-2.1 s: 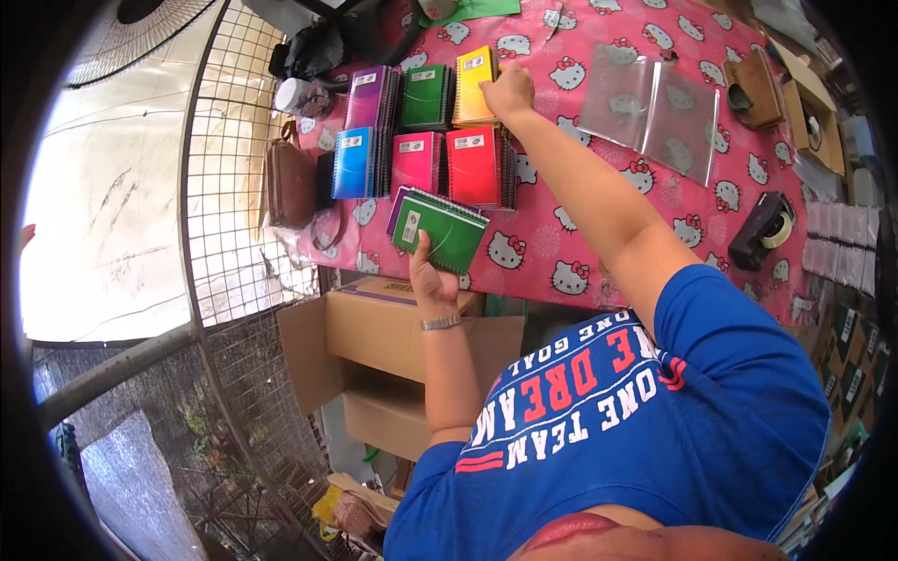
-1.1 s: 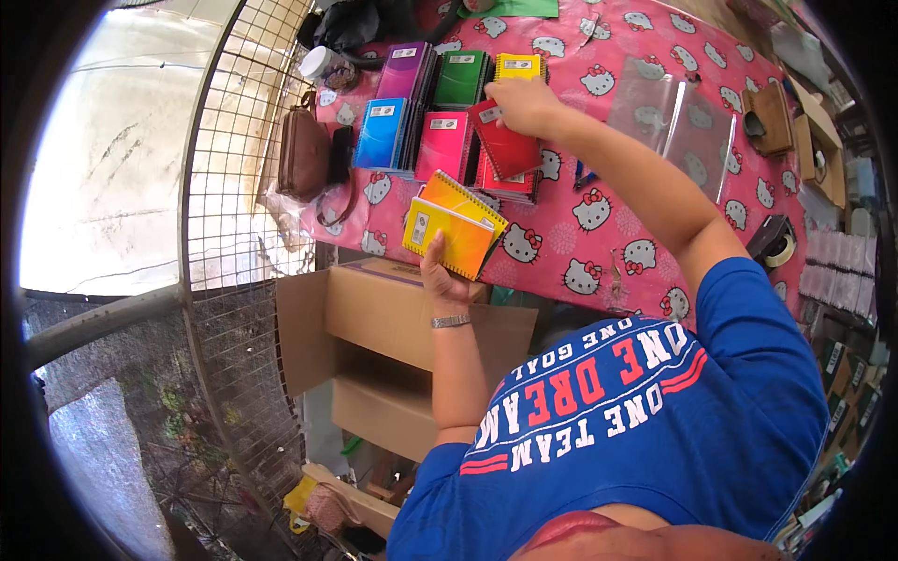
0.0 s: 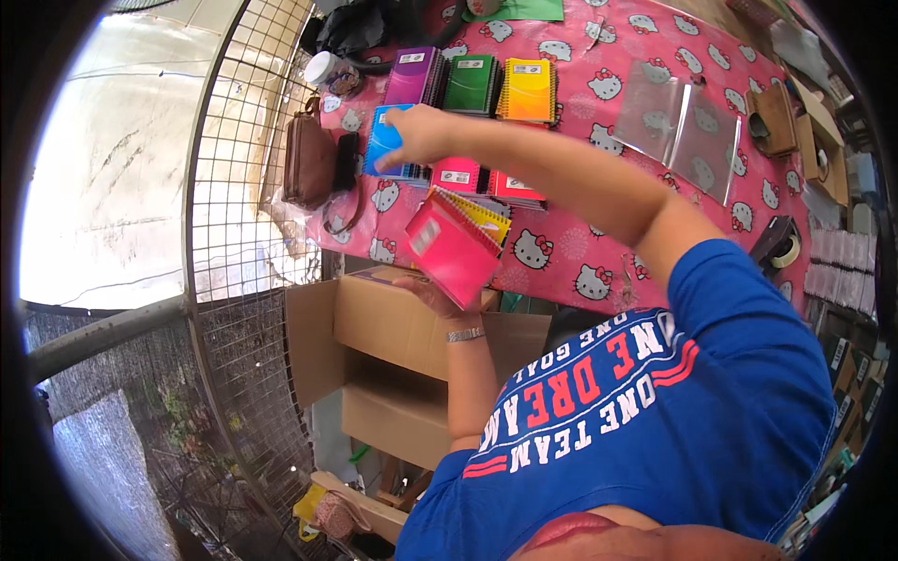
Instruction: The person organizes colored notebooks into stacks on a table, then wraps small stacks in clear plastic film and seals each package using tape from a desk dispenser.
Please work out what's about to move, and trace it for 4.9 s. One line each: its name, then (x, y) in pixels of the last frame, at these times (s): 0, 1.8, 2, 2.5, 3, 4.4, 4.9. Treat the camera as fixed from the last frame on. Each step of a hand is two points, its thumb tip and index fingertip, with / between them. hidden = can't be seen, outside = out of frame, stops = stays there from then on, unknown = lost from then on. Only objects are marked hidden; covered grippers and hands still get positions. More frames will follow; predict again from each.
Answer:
stack of colored spiral notebooks: (457, 244) (446, 256) (579, 239) (645, 238) (642, 239) (729, 266) (729, 267)
clear plastic wrapping sheet: (706, 144) (706, 144) (706, 144) (706, 144) (706, 144) (707, 145) (664, 107)
left hand: (401, 275)/(432, 231) (405, 288)/(432, 242) (554, 238)/(561, 223) (638, 255)/(642, 211) (642, 254)/(642, 212) (699, 183)/(694, 176) (658, 76)/(657, 92)
right hand: (383, 173)/(394, 128) (437, 266)/(419, 194) (581, 241)/(604, 180) (648, 256)/(669, 219) (646, 250)/(670, 223) (717, 275)/(744, 262) (717, 273)/(744, 262)

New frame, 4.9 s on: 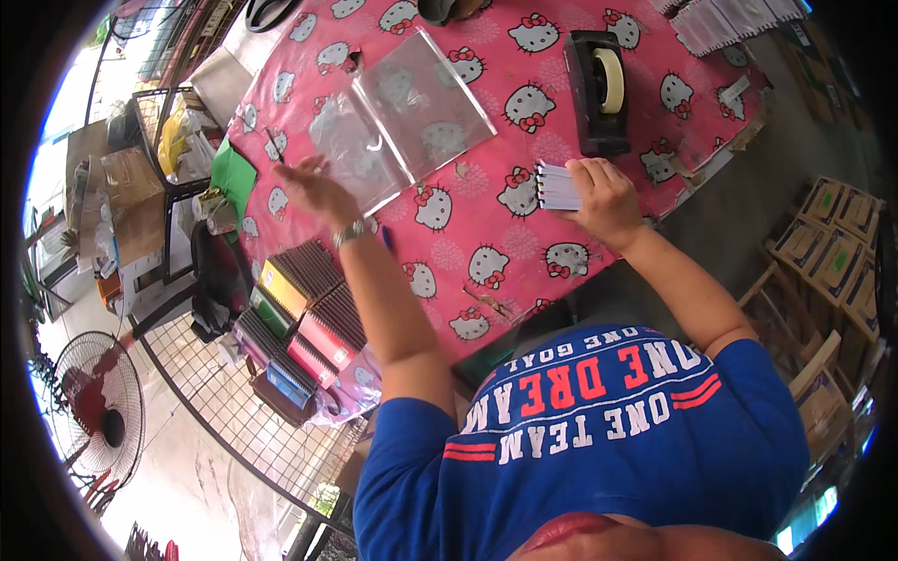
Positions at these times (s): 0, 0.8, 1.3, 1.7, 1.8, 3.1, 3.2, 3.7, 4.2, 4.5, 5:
stack of colored spiral notebooks: (564, 187) (499, 222) (495, 216) (493, 225) (486, 231) (495, 228) (495, 231) (486, 224) (500, 209) (504, 204) (494, 213)
clear plastic wrapping sheet: (344, 157) (486, 257) (486, 256) (485, 255) (481, 259) (476, 218) (478, 219) (493, 215) (504, 208) (510, 201) (504, 214)
left hand: (303, 158)/(326, 156) (522, 300)/(519, 296) (527, 293)/(525, 287) (519, 294)/(516, 289) (508, 291)/(505, 286) (479, 226)/(449, 182) (478, 225)/(445, 176) (456, 243)/(443, 244) (481, 225)/(478, 208) (483, 222)/(484, 220) (498, 229)/(483, 207)
right hand: (560, 205)/(573, 164) (505, 194)/(518, 205) (496, 193)/(526, 199) (493, 203)/(525, 187) (495, 225)/(519, 200) (481, 196)/(463, 185) (483, 196)/(470, 182) (502, 218)/(500, 216) (514, 254)/(503, 237) (496, 285)/(486, 240) (610, 120)/(609, 125)

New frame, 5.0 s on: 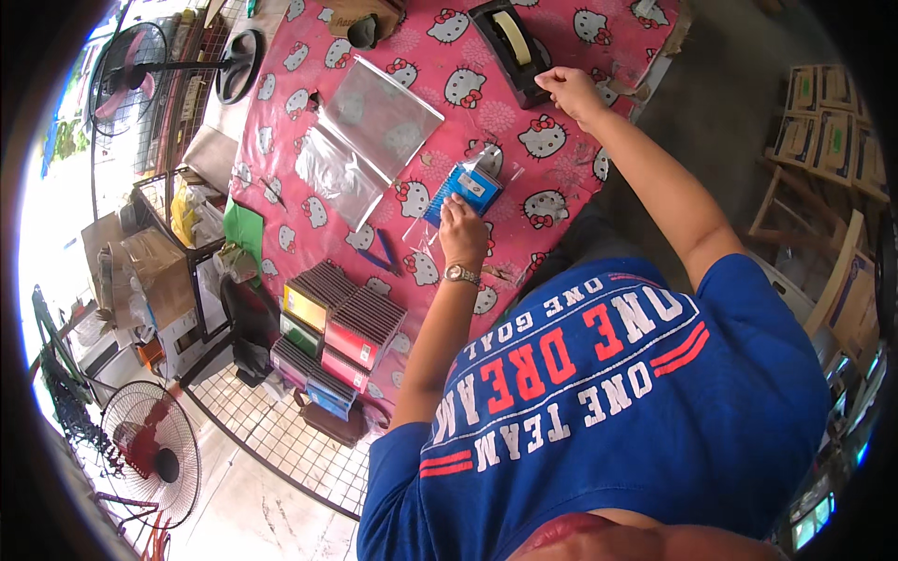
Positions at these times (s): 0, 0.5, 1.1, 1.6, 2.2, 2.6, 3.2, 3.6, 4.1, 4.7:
stack of colored spiral notebooks: (464, 195) (461, 202) (463, 204) (472, 224) (476, 230) (473, 233) (473, 223) (472, 225) (473, 224) (451, 244)
clear plastic wrapping sheet: (467, 191) (458, 203) (460, 205) (464, 221) (473, 227) (466, 226) (469, 219) (469, 225) (471, 223) (448, 242)
left hand: (473, 208)/(454, 193) (469, 227)/(457, 203) (481, 228)/(464, 208) (470, 253)/(456, 222) (464, 231)/(457, 213) (477, 259)/(472, 235) (475, 236)/(464, 236) (462, 230)/(459, 214) (458, 221)/(442, 201) (506, 263)/(504, 248)
right hand: (536, 77)/(539, 83) (464, 163)/(464, 164) (481, 196)/(471, 176) (458, 190)/(466, 196) (475, 219)/(464, 214) (505, 238)/(486, 229) (495, 136)/(500, 134) (553, 104)/(552, 105) (468, 227)/(472, 191) (469, 251)/(433, 224)

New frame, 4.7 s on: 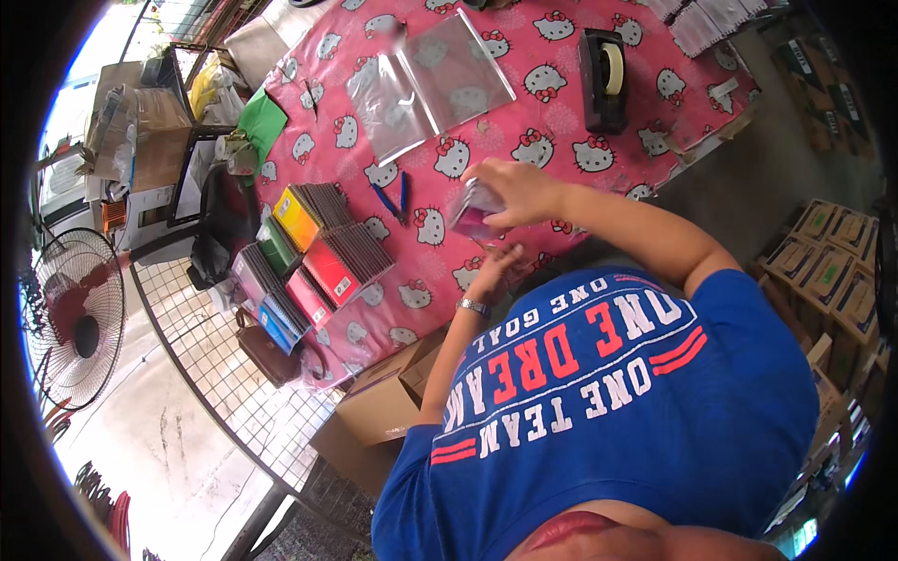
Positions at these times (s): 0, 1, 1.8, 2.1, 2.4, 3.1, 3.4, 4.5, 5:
stack of colored spiral notebooks: (478, 212) (489, 214) (486, 219) (482, 214) (502, 207) (494, 207) (496, 203) (729, 69) (702, 67)
clear plastic wrapping sheet: (477, 209) (488, 214) (485, 214) (481, 211) (502, 207) (494, 207) (496, 203) (729, 69) (702, 67)
left hand: (512, 254)/(513, 240) (471, 214)/(481, 194) (485, 235)/(483, 215) (478, 220)/(465, 213) (482, 218)/(474, 196) (482, 205)/(485, 187) (474, 203)/(481, 177) (507, 214)/(511, 207) (327, 274)/(324, 264)
right hand: (493, 225)/(470, 187) (502, 208)/(486, 186) (499, 236)/(497, 218) (489, 196)/(497, 195) (608, 106)/(610, 114) (487, 197)/(499, 169) (497, 191)/(524, 181) (720, 65)/(737, 94) (566, 79)/(572, 55)

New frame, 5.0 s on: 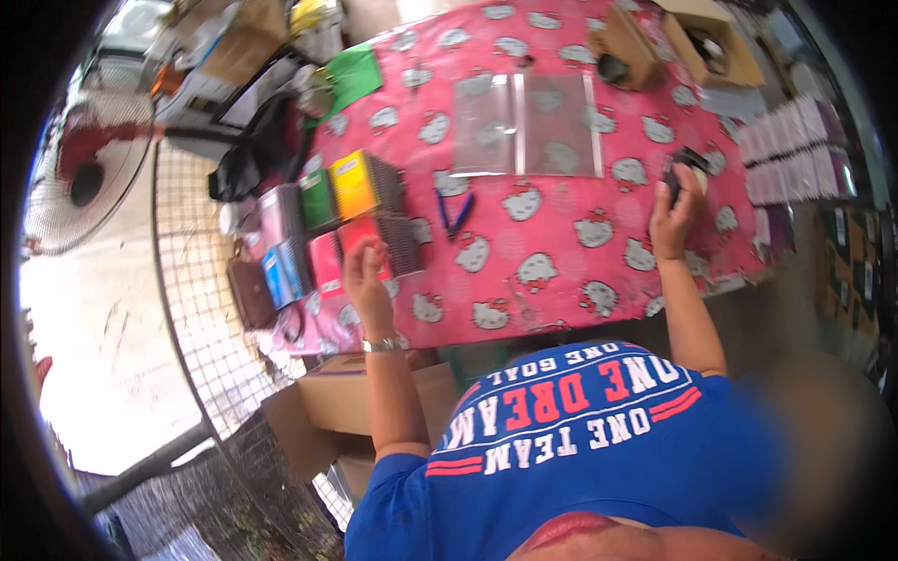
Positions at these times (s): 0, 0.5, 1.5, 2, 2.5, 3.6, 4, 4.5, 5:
stack of colored spiral notebooks: hidden (286, 209) (275, 203) (249, 218) (354, 295) (350, 336) (328, 326) (348, 344) (405, 307)
left hand: (371, 250)/(372, 239) (280, 218)/(275, 218) (274, 221)/(268, 212) (249, 230)/(251, 224) (336, 307)/(344, 293) (334, 344)/(341, 329) (329, 357)/(336, 337) (335, 357)/(340, 340) (392, 318)/(405, 291)
right hand: (663, 185)/(678, 168) (329, 201)/(339, 187) (276, 220)/(291, 201) (259, 214)/(265, 192) (352, 182)/(371, 172) (317, 251)/(312, 231) (298, 359)/(290, 355) (300, 267)/(311, 235) (420, 317)/(417, 262)

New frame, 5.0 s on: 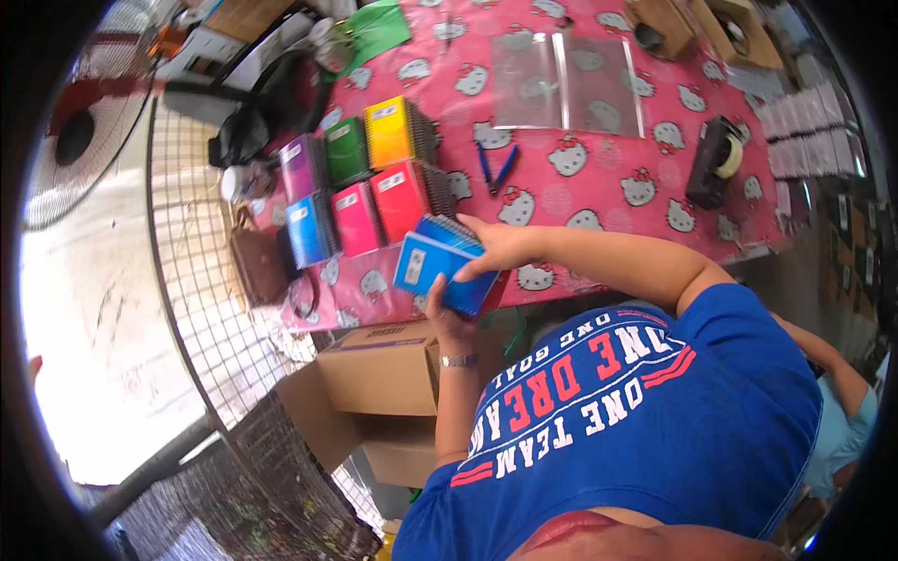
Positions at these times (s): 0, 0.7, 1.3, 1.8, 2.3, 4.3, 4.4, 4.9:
stack of colored spiral notebooks: (448, 266) (557, 214) (545, 212) (681, 218) (663, 211) (586, 206) stops
clear plastic wrapping sheet: (603, 84) (603, 84) (603, 84) (601, 80) (491, 80) (574, 226) stops
left hand: (435, 278)/(444, 250) (561, 229)/(546, 191) (561, 221)/(542, 193) (619, 132)/(613, 117) (501, 64)/(511, 73) (548, 230)/(552, 231) (540, 229)/(541, 229) (531, 242)/(521, 238)
right hand: (467, 276)/(458, 217) (565, 227)/(573, 186) (560, 220)/(565, 179) (676, 229)/(695, 207) (685, 224)/(694, 210) (603, 208)/(602, 196) (602, 205)/(600, 197) (603, 197)/(598, 193)

